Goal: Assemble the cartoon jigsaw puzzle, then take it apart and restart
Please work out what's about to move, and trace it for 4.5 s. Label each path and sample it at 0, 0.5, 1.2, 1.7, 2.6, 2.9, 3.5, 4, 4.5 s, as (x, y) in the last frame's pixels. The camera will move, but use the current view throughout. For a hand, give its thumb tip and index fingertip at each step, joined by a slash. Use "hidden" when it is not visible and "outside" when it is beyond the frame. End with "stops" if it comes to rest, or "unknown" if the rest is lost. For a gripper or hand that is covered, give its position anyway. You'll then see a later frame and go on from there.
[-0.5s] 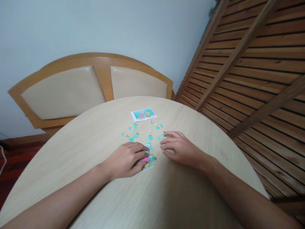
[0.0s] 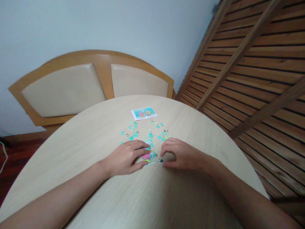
left hand: (147, 163)/(151, 155) (147, 166)/(153, 156) (148, 168)/(155, 156) (148, 167)/(154, 156) (147, 155)/(151, 147) (137, 139)/(137, 130) (129, 134)/(129, 131) (127, 137)/(124, 128) (134, 140)/(132, 130)
right hand: (163, 166)/(162, 159) (161, 163)/(160, 160) (160, 165)/(158, 164) (160, 164)/(162, 164) (160, 165)/(161, 166) (160, 165)/(161, 166) (161, 167)/(162, 167) (161, 167)/(162, 168) (152, 154)/(148, 139)

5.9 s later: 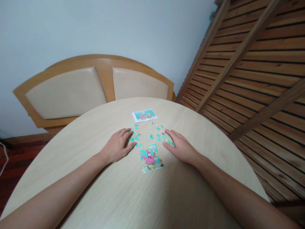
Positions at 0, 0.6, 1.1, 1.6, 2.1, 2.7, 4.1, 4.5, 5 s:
left hand: (136, 143)/(134, 133) (135, 143)/(133, 133) (136, 144)/(136, 134) (137, 145)/(140, 139) (127, 136)/(130, 136) (124, 134)/(126, 133) (134, 141)/(135, 137) (141, 155)/(145, 143) (137, 144)/(139, 132)
right hand: (163, 142)/(165, 131) (163, 144)/(160, 133) (163, 144)/(159, 137) (163, 144)/(159, 138) unknown

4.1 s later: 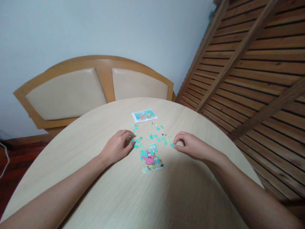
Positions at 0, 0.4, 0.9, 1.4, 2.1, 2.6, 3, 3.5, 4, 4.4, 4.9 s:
partly assembled cartoon puzzle: (151, 159) (151, 159) (151, 159) (151, 159) (151, 159) (151, 159) (151, 159) (151, 159) (151, 159) (151, 159) (150, 165)
turquoise and yellow puzzle piece: hidden hidden hidden hidden (131, 127) (131, 127) (131, 127) (131, 127) (128, 129) (125, 130) (145, 145)
left hand: (134, 141)/(135, 138) (141, 155)/(145, 143) (137, 145)/(139, 133) (136, 144)/(140, 138) (128, 143)/(128, 143) (130, 148)/(129, 147) (128, 139)/(131, 135) (131, 138)/(133, 129) (129, 129)/(127, 132) (124, 132)/(126, 131) (145, 144)/(145, 145)
right hand: (174, 146)/(173, 145) (171, 146)/(170, 146) (170, 146)/(169, 146) (170, 147)/(171, 148) (170, 146)/(173, 146) (169, 144)/(169, 145) (169, 145)/(168, 146) (169, 144)/(168, 146) (170, 145)/(169, 146) (169, 144)/(167, 145) (161, 171)/(151, 159)

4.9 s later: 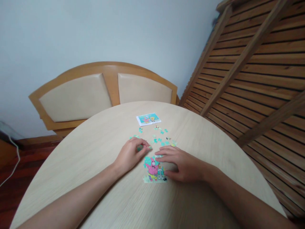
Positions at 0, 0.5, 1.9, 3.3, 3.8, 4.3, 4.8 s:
turquoise and yellow puzzle piece: (150, 148) (153, 155) (153, 157) hidden hidden hidden hidden
left hand: (149, 147)/(149, 149) (151, 154)/(153, 156) (153, 158)/(154, 158) (152, 165)/(156, 161) (145, 152)/(146, 152) (137, 149)/(138, 148) (134, 150)/(136, 150)
right hand: (165, 176)/(155, 163) (168, 177)/(156, 168) (168, 177)/(155, 167) (172, 147)/(169, 144) (173, 134)/(171, 133) (169, 142)/(166, 138) (169, 142)/(166, 138)

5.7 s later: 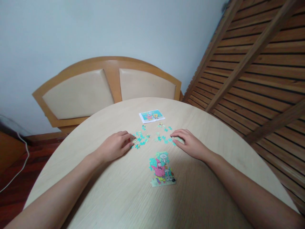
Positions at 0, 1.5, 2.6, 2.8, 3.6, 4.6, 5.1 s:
right hand: (173, 140)/(170, 137) (174, 148)/(169, 146) (174, 141)/(170, 137) unknown

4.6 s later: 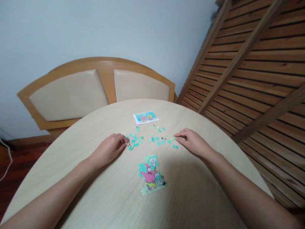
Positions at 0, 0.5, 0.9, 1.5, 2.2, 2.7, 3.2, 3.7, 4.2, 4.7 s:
partly assembled cartoon puzzle: (152, 175) (152, 175) (152, 175) (152, 174) (147, 172) stops
yellow patterned puzzle piece: (128, 144) (128, 144) (144, 155) (157, 154) (160, 163) (158, 169) stops
left hand: (126, 144)/(128, 144) (127, 143)/(129, 145) (142, 153)/(144, 156) (151, 174)/(155, 161) (145, 173)/(150, 165) stops
right hand: (176, 138)/(173, 138) (177, 137)/(172, 138) (160, 151)/(157, 147) (160, 155)/(152, 153) (158, 160)/(154, 159) (155, 165)/(155, 166) (155, 163)/(155, 165) (156, 163)/(156, 165) (157, 161)/(156, 164) (172, 140)/(170, 138)

